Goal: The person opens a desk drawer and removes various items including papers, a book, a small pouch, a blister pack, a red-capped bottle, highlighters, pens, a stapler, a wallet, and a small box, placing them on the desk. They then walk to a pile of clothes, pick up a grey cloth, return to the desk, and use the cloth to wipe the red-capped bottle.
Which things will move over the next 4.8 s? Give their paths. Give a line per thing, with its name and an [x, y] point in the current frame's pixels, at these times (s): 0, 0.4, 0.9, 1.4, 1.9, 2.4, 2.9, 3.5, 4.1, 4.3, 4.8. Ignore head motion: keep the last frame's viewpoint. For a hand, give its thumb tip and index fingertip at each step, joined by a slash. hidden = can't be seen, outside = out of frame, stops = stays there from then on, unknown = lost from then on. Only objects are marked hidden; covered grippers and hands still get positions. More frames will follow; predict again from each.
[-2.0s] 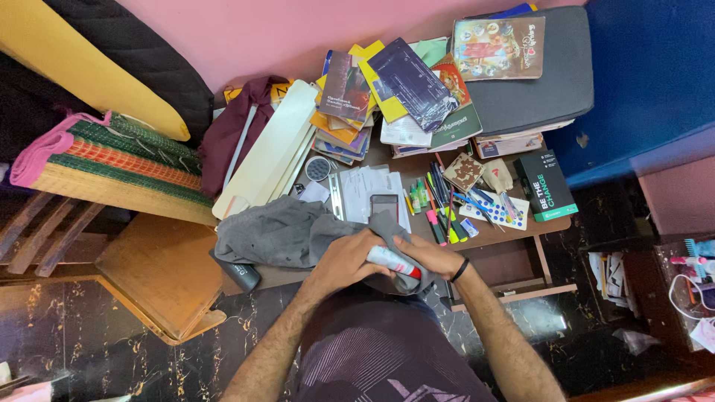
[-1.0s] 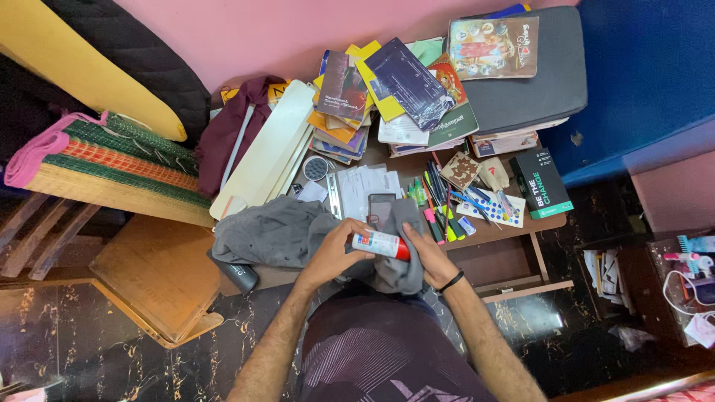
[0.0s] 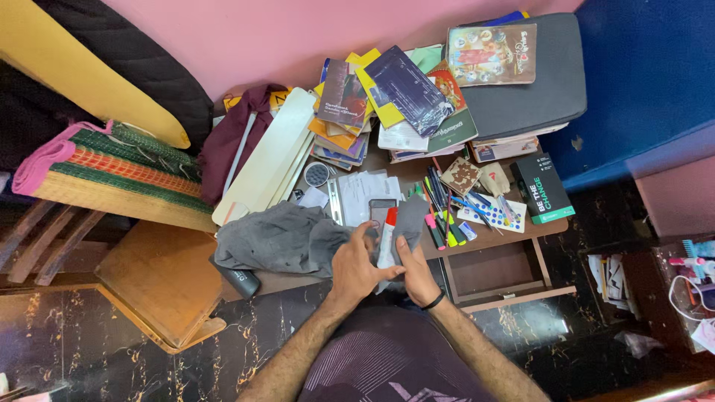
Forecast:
white bottle with red cap: [388, 239] [371, 236] [374, 233] [386, 243] [368, 235] [364, 241] [353, 243] [363, 248] [378, 260] [374, 254] [384, 263]
grey cloth: [318, 243] [313, 243] [311, 245] [313, 245] [301, 243] [300, 247] [296, 250] [300, 249] [303, 250] [302, 251] [311, 246]
left hand: [405, 271]/[369, 224] [387, 247]/[361, 201] [356, 216]/[370, 198] [373, 224]/[384, 207] [370, 242]/[368, 218] [373, 243]/[369, 222] [345, 214]/[347, 210] [345, 217]/[353, 215] [357, 241]/[368, 222] [359, 233]/[366, 219] [378, 252]/[376, 236]
right hand: [402, 238]/[389, 229] [387, 251]/[379, 239] [394, 228]/[387, 215] [410, 234]/[393, 227] [384, 258]/[386, 235] [381, 272]/[378, 248] [381, 258]/[376, 266] [389, 252]/[377, 255] [399, 243]/[366, 267] [390, 250]/[375, 253] [399, 236]/[387, 241]

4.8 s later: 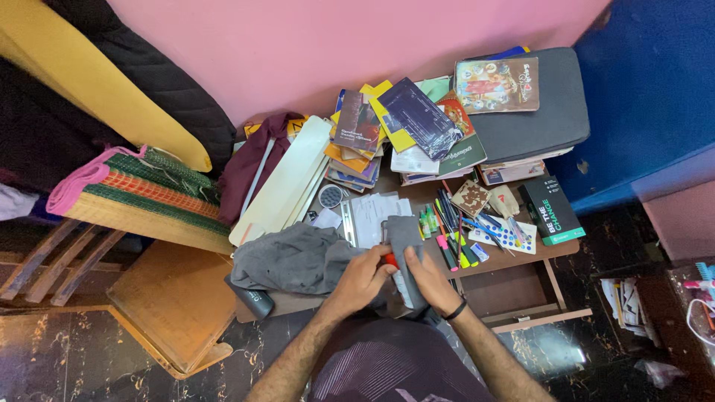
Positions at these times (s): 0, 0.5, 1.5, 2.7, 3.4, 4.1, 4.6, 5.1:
white bottle with red cap: [398, 278] [398, 268] [384, 277] [412, 262] [435, 234] [423, 254] [427, 249] [435, 256]
grey cloth: [326, 262] [324, 260] [332, 262] [331, 261] [356, 249] [366, 246] [353, 251] [357, 250]
left hand: [392, 267]/[391, 250] [382, 253]/[388, 238] [376, 262]/[384, 272] [421, 287]/[413, 237] [431, 250]/[446, 217] [445, 262]/[420, 243] [437, 264]/[420, 238] [446, 270]/[426, 245]
right hand: [412, 251]/[400, 257] [419, 253]/[385, 268] [404, 274]/[412, 244] [435, 258]/[408, 249] [468, 250]/[439, 232] [448, 256]/[447, 238] [437, 236]/[429, 235] [442, 236]/[438, 234]

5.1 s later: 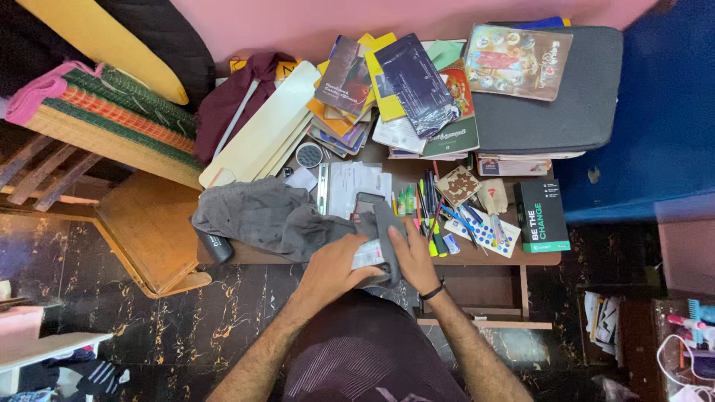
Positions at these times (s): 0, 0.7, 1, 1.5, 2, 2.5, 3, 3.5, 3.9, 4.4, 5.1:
white bottle with red cap: [371, 254] [394, 244] [390, 213] [381, 246] [350, 232] [379, 241] [373, 248] [388, 250] [367, 230] [386, 236] [378, 242]
grey cloth: [299, 227] [318, 233] [306, 230] [289, 223] [286, 217] [302, 227] stops
left hand: [378, 271]/[366, 240] [408, 264]/[370, 208] [409, 258]/[369, 192] [380, 258]/[366, 210] [359, 245]/[335, 222] [378, 256]/[373, 230] [365, 231]/[362, 250] [392, 260]/[389, 259] [368, 230]/[359, 216] [385, 252]/[383, 220] [385, 245]/[378, 211]
right hand: [393, 231]/[393, 227] [416, 231]/[434, 202] [405, 227]/[405, 204] [393, 225]/[371, 225] [389, 238]/[381, 217] [401, 225]/[395, 224] [395, 239]/[390, 228] [404, 227]/[399, 206] [389, 264]/[390, 224] [440, 226]/[422, 194] [398, 226]/[406, 204]

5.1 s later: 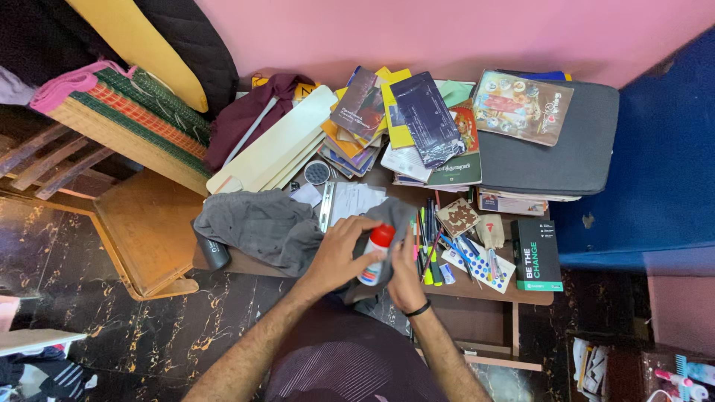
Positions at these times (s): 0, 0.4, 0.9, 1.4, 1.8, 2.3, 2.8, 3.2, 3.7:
white bottle with red cap: [375, 255] [365, 263] [362, 252] [364, 242] [363, 237] [380, 227] [387, 250] [385, 244] [379, 265]
left hand: [382, 259]/[378, 225] [372, 256]/[368, 226] [366, 263]/[357, 242] [372, 239]/[373, 212] [361, 227]/[365, 198] [384, 225]/[377, 182] [395, 238]/[392, 195] [395, 245]/[385, 210] [375, 255]/[375, 234]
right hand: [396, 242]/[404, 222] [386, 239]/[378, 224] [390, 258]/[410, 230] [382, 256]/[388, 233] [366, 272]/[376, 229] [397, 262]/[399, 220] [421, 244]/[414, 205] [411, 239]/[393, 223] [407, 237]/[370, 257]

